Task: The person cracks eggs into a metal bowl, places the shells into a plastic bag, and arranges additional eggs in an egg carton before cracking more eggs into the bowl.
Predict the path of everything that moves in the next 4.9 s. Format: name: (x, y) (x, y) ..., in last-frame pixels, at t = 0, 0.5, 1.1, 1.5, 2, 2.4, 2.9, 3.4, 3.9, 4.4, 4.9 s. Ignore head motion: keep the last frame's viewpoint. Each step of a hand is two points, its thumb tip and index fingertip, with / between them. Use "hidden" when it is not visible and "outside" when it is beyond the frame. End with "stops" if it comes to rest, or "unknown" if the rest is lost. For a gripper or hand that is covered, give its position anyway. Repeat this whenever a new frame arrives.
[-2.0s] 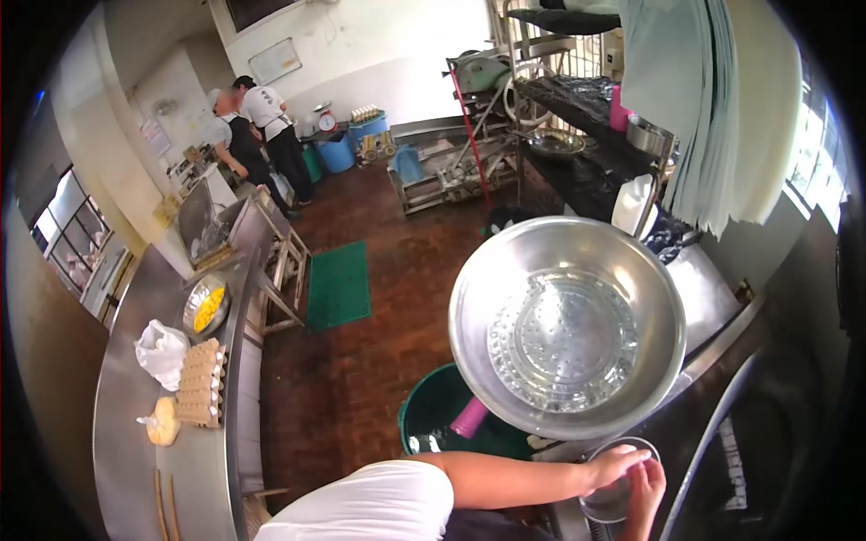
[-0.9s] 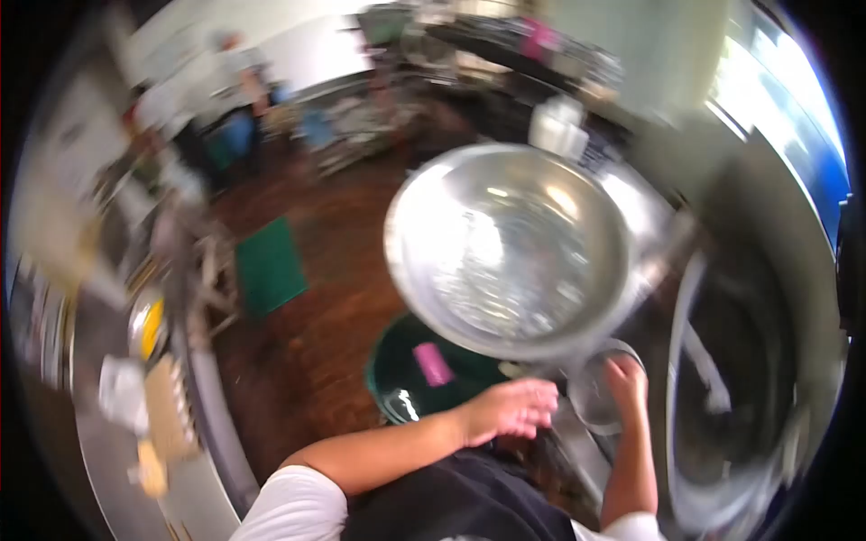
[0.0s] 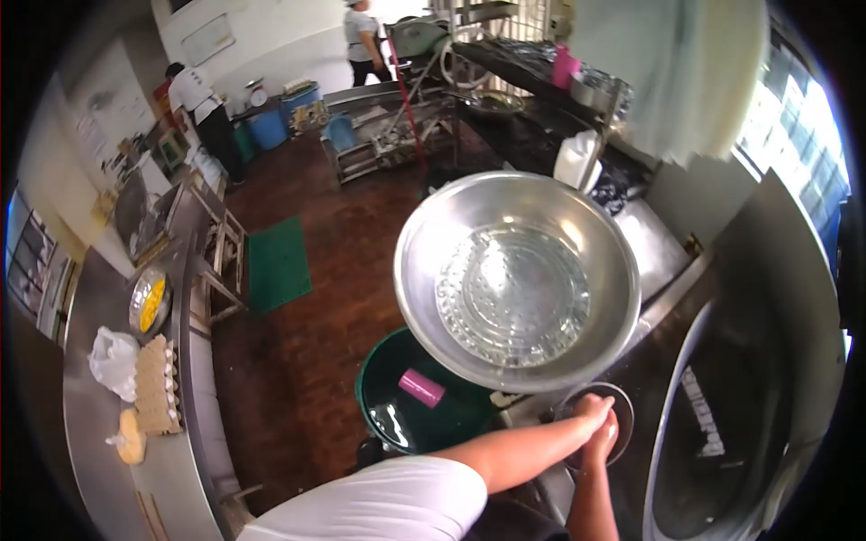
empty cardboard egg tray: (154, 385) (154, 385) (154, 385) (154, 385) (157, 391) (148, 441) (205, 517) (188, 510) stops
white egg: hidden hidden hidden hidden hidden hidden (124, 372) (132, 366) (140, 362) (149, 370) (131, 367)
white egg: hidden hidden hidden hidden hidden hidden (152, 363) (152, 363) (160, 363) (171, 385) (150, 386)
white egg: hidden hidden hidden hidden hidden hidden (153, 377) (153, 377) (162, 379) (167, 397) (164, 399)
white egg: hidden hidden hidden hidden hidden hidden (156, 389) (156, 389) (163, 392) (164, 405) (162, 403)
left hand: (615, 398)/(601, 406) (454, 395)/(453, 401) (245, 364)/(248, 363) (221, 416)/(227, 426) (166, 423)/(170, 442) (159, 474)/(162, 491) outside (174, 392)/(188, 396) (166, 383)/(177, 381) (158, 419)/(172, 421) (156, 392)/(145, 392)
right hand: (603, 406)/(594, 405) (539, 405)/(554, 392) (236, 296)/(237, 289) (171, 322)/(172, 319) (159, 342)/(161, 342) (139, 389)/(140, 385) (162, 454)/(159, 448) (128, 363)/(131, 362) (139, 401)/(148, 396) (137, 373)/(160, 372) (153, 371)/(146, 375)

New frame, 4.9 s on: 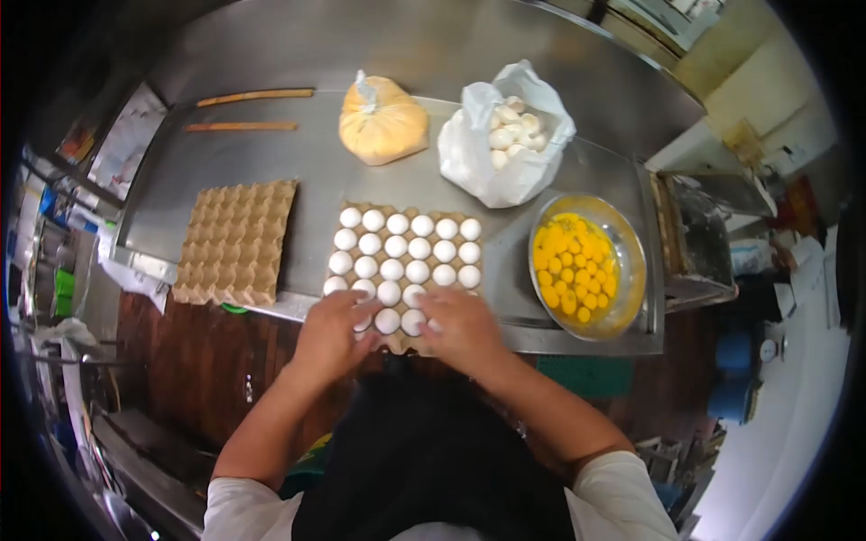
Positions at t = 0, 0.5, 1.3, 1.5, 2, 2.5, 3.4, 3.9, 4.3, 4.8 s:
white egg: (413, 322) (418, 325) (662, 356) (655, 351) (659, 312) (648, 287) (616, 221) hidden hidden hidden
white egg: (387, 321) (388, 322) (561, 362) (574, 369) (621, 306) (601, 297) (553, 276) (564, 307) (641, 353) (649, 333)
left hand: (371, 334)/(377, 302) (385, 336)/(388, 311) (567, 342)/(568, 331) (578, 354)/(584, 333) (635, 319)/(634, 298) (629, 298)/(624, 280) (576, 268)/(559, 239) (534, 254)/(555, 267) (622, 298)/(608, 295) (609, 325)/(603, 306)
right hand: (422, 324)/(421, 298) (415, 334)/(415, 313) (635, 362)/(652, 352) (628, 358)/(644, 345) (650, 304)/(629, 303) (635, 281)/(616, 284) (610, 207)/(584, 213) (566, 327)/(563, 289) (634, 358)/(647, 344) (649, 338)/(653, 320)

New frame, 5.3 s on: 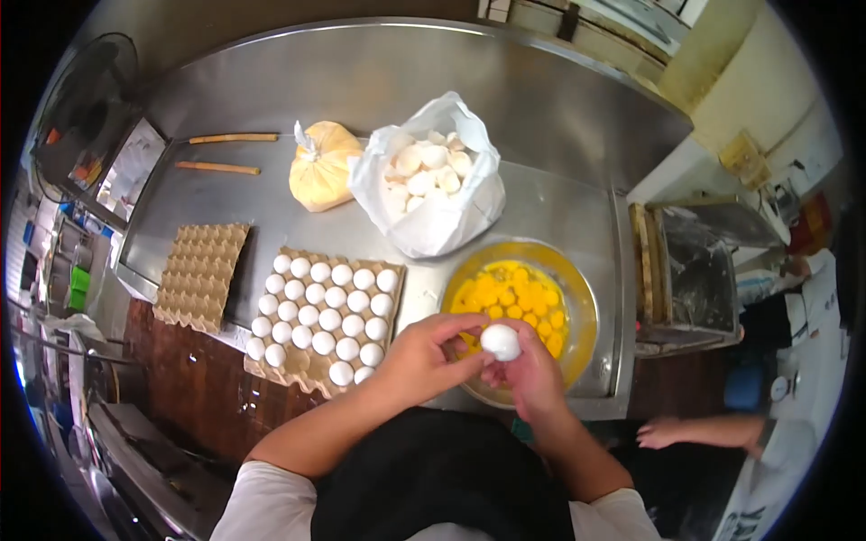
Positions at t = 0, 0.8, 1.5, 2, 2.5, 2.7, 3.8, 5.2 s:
white egg: (499, 341) (530, 302) (539, 295) (544, 283) (591, 288) (590, 290) hidden hidden
white egg: (323, 342) (323, 342) (323, 342) (323, 342) (323, 342) (323, 342) (323, 342) (559, 419)
white egg: (302, 337) (302, 337) (302, 337) (302, 337) (302, 337) (302, 337) (301, 333) (422, 364)
left hand: (483, 358)/(486, 319) (526, 313)/(530, 285) (536, 303)/(540, 279) (533, 287)/(540, 265) (528, 264)/(537, 243) (492, 232)/(503, 214) (305, 322)/(305, 304) (474, 354)/(480, 349)
right hand: (523, 326)/(493, 323) (545, 291)/(526, 292) (549, 285)/(533, 291) (555, 274)/(538, 276) (574, 297)/(587, 276) (576, 299)/(583, 284) (347, 350)/(345, 339) (554, 423)/(575, 412)

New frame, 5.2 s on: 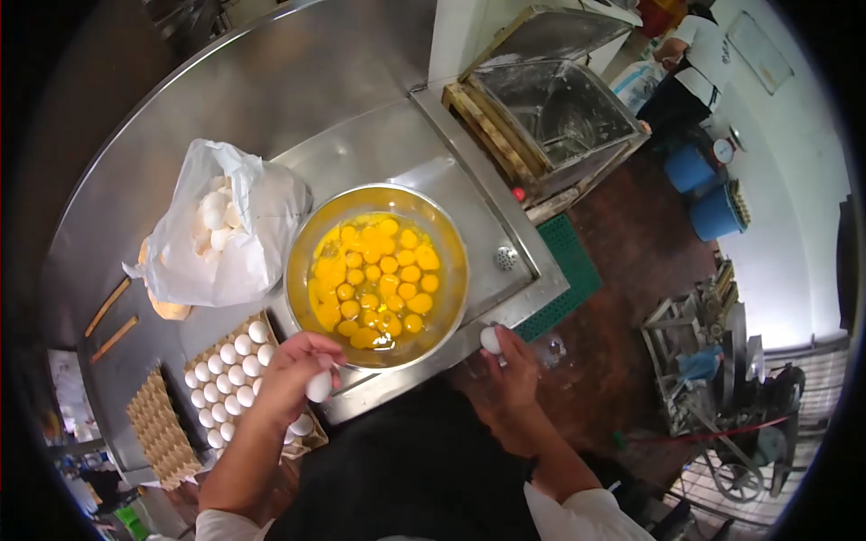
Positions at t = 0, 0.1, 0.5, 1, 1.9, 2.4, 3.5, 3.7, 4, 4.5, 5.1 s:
white egg: (491, 339) (486, 333) (413, 316) (390, 311) (361, 297) hidden hidden hidden hidden hidden hidden
white egg: (319, 385) (334, 362) (353, 337) (345, 329) (292, 325) (226, 410) (478, 345) (438, 329) (392, 315) (387, 294) (306, 322)
left hand: (327, 358)/(333, 348) (361, 367)/(361, 330) (395, 343)/(394, 304) (378, 325)/(373, 299) (336, 319)/(315, 270) (227, 370)/(237, 353) (348, 354)/(358, 325) (394, 371)/(393, 322) (385, 333)/(384, 298) (378, 305)/(377, 278) (315, 341)/(295, 303)
right hand: (487, 348)/(498, 326) (481, 343)/(491, 317) (429, 293)/(396, 302) (403, 289)/(384, 301) (355, 280)/(345, 285) (182, 267)/(217, 227) (473, 353)/(485, 330) (456, 319)/(432, 309) (418, 285)/(387, 300) (402, 272)/(393, 282) (310, 297)/(299, 301)

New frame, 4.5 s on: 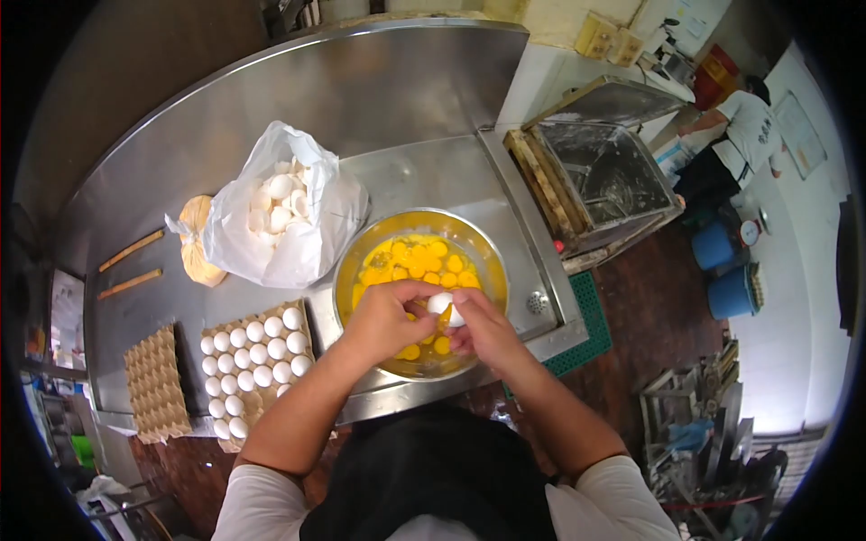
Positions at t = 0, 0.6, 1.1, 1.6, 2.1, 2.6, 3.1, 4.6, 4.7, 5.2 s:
white egg: (447, 308) (379, 316) hidden hidden hidden hidden hidden hidden hidden hidden
white egg: (262, 376) (262, 376) (262, 376) (318, 371) (400, 359) (509, 376) (481, 340) (439, 309) stops
white egg: (246, 380) (246, 380) (246, 380) (250, 381) (258, 371) (352, 377) (417, 333) hidden hidden hidden
left hand: (433, 317)/(435, 293) (369, 336)/(359, 298) (209, 384)/(195, 364) (238, 387)/(236, 370) (242, 383)/(245, 355) (361, 352)/(381, 348) (447, 349)/(457, 313) (423, 312)/(427, 292) stops
right hand: (460, 292)/(446, 300) (375, 296)/(358, 298) (253, 256)/(266, 224) (253, 375)/(255, 372) (406, 345)/(383, 350) (501, 384)/(517, 367) (501, 329)/(475, 319) (448, 293)/(431, 305) (448, 295)/(431, 307) (449, 297)/(439, 306)

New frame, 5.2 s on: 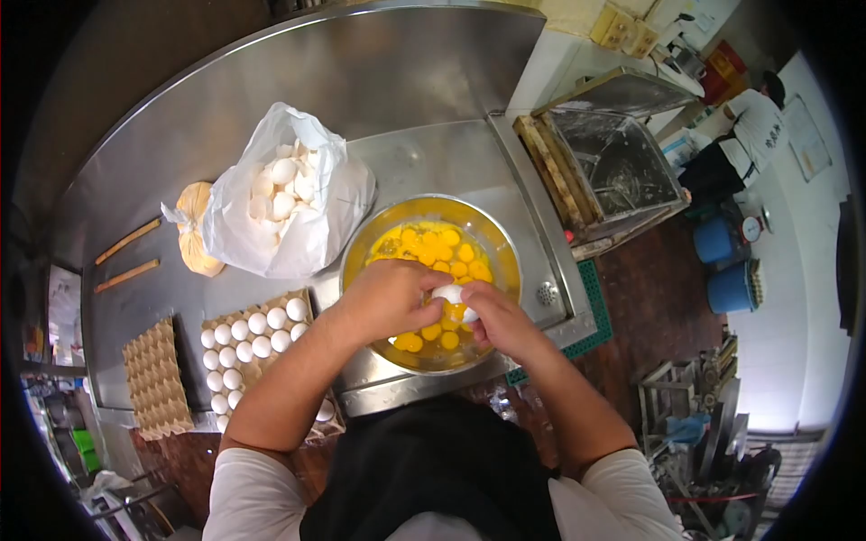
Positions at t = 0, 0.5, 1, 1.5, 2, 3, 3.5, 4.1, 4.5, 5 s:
white egg: (456, 300) (454, 299) (275, 199) hidden hidden hidden hidden hidden hidden hidden
white egg: hidden hidden (264, 348) (357, 360) (527, 373) (465, 317) (455, 302) (460, 297) (461, 291) (256, 193)
left hand: (435, 306)/(441, 285) (434, 309)/(444, 277) (286, 336)/(269, 294) (310, 307)/(360, 298) (420, 339)/(424, 307) (464, 331)/(464, 302) (449, 311)/(447, 290) (442, 307)/(447, 285) (447, 309)/(449, 281) (233, 358)/(222, 335)
right hand: (466, 291)/(453, 300) (461, 292)/(457, 285) (278, 179)/(276, 192) (358, 380)/(347, 337) (518, 381)/(535, 363) (482, 301)/(456, 304) (470, 285)/(447, 299) (474, 291)/(469, 284) (475, 280)/(462, 271) (274, 179)/(282, 184)

